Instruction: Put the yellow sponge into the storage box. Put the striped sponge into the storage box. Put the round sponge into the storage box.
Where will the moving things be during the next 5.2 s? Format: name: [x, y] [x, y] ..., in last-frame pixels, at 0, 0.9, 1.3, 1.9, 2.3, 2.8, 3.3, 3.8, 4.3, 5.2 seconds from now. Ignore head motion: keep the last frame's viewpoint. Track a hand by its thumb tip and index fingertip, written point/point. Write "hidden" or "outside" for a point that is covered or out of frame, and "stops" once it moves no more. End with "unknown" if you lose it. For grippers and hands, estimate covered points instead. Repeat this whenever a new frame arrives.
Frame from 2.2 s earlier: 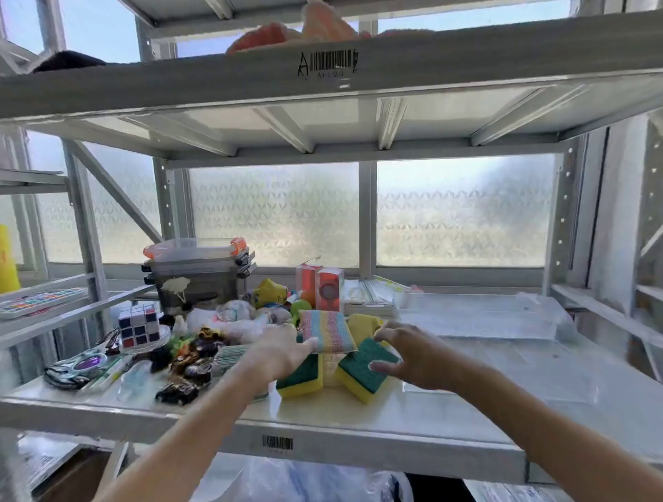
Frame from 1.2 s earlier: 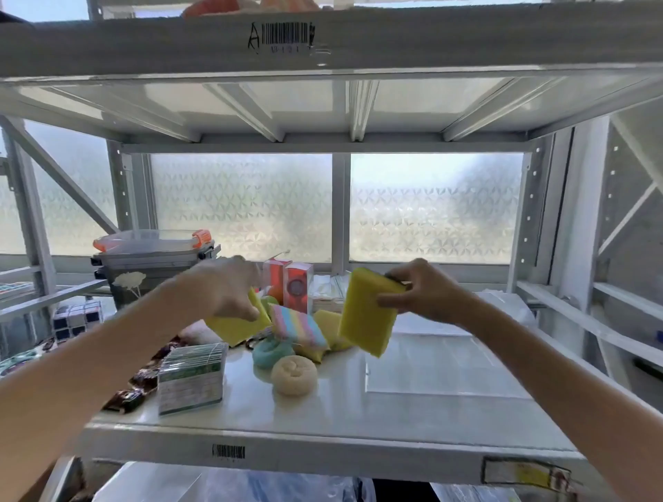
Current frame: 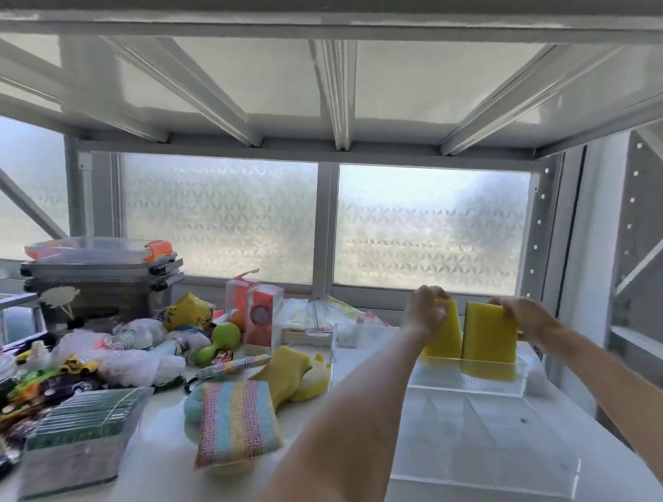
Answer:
pastel striped sponge: [237, 421] [219, 430] [352, 274] [392, 338] stops
pastel striped sponge: [230, 367] [243, 366] [277, 257] [342, 332] stops
beige round scrubber: [232, 469] [232, 469] [232, 469] [232, 469] [218, 456] [232, 382] [336, 378] [351, 412] [352, 423] [352, 423]
wavy yellow and green sponge: [280, 375] [280, 375] [280, 375] [280, 375] [258, 394] [283, 325] [455, 376] [531, 408] [534, 431] [534, 431]
teal round scrubber: [194, 408] [194, 408] [194, 408] [194, 408] [194, 408] [194, 408] [194, 408] [194, 408] [194, 408] [289, 329]
round yellow and gray sponge: [312, 380] [312, 380] [312, 380] [312, 380] [312, 380] [312, 380] [312, 380] [312, 380] [312, 380] [387, 320]
left hand: [443, 305]/[448, 302] [231, 373]/[222, 376] [254, 244]/[258, 259] [309, 299]/[300, 298] [238, 466]/[236, 422] [244, 372]/[216, 395] [332, 365]/[327, 361] [357, 388]/[347, 386] [246, 386]/[227, 388] [307, 317]/[295, 317]
right hand: [494, 304]/[484, 314] [256, 462]/[241, 416] [395, 267]/[385, 256] [409, 308]/[406, 273] [270, 428]/[263, 383] [304, 325]/[304, 312] [462, 339]/[466, 330] [536, 377]/[537, 368] [459, 354]/[464, 336] [422, 291]/[420, 313]

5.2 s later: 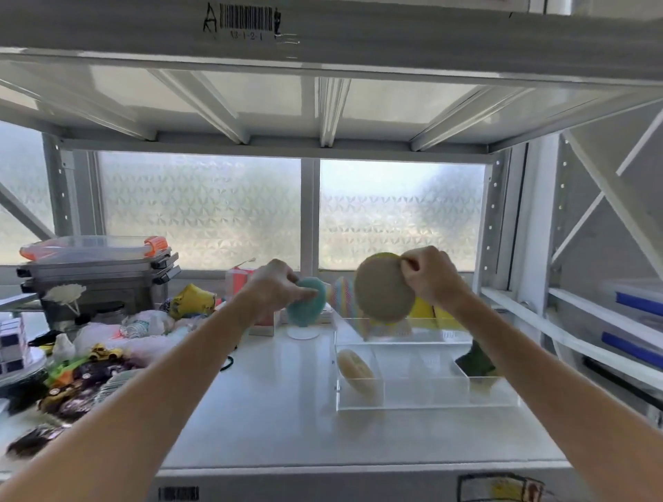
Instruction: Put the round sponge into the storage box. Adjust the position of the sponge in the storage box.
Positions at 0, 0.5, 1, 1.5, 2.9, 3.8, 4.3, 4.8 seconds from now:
yellow rectangular sponge with green pad: [421, 312] [421, 312] [421, 312] [421, 312] [421, 312] [421, 312] [421, 312] [414, 294]
yellow rectangular sponge with green pad: [449, 318] [449, 318] [449, 318] [449, 318] [449, 318] [449, 318] [449, 318] [445, 288]
teal round scrubber: [307, 301] [394, 364] [398, 374] stops
round yellow and gray sponge: [384, 288] [457, 334] [444, 354] stops
left hand: [319, 292]/[307, 293] [398, 352]/[388, 342] [352, 287]/[348, 286] [339, 298]/[326, 286] [340, 293]/[345, 280] [350, 300]/[345, 290] [398, 279]/[393, 260] [413, 291]/[412, 277]
right hand: [407, 265]/[408, 282] [463, 305]/[472, 314] [462, 280]/[458, 276] [473, 296]/[474, 285] [376, 277]/[372, 273] [364, 281]/[360, 279] [436, 284]/[454, 261] [417, 284]/[436, 267]

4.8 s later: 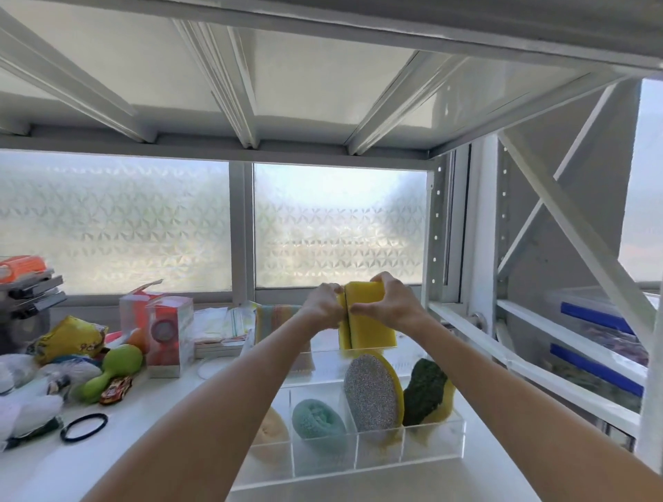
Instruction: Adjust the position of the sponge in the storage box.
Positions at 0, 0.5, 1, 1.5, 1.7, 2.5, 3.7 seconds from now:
yellow rectangular sponge with green pad: [344, 319] [353, 320] [363, 319] [367, 322] stops
yellow rectangular sponge with green pad: [370, 315] [375, 319] [380, 319] [394, 328] stops
beige round scrubber: [271, 433] [271, 433] [271, 433] [271, 433] [271, 433] [261, 429] [265, 418]
left hand: [345, 314]/[347, 296] [354, 310]/[354, 292] [357, 316]/[363, 294] [328, 411]/[322, 398] [334, 428]/[326, 408] [262, 403]/[241, 399] [271, 409]/[266, 380]
right hand: [347, 307]/[371, 284] [351, 318]/[380, 289] [362, 325]/[392, 288] [357, 398]/[361, 348] [363, 407]/[353, 352] [407, 409]/[426, 365] [422, 380]/[411, 353]

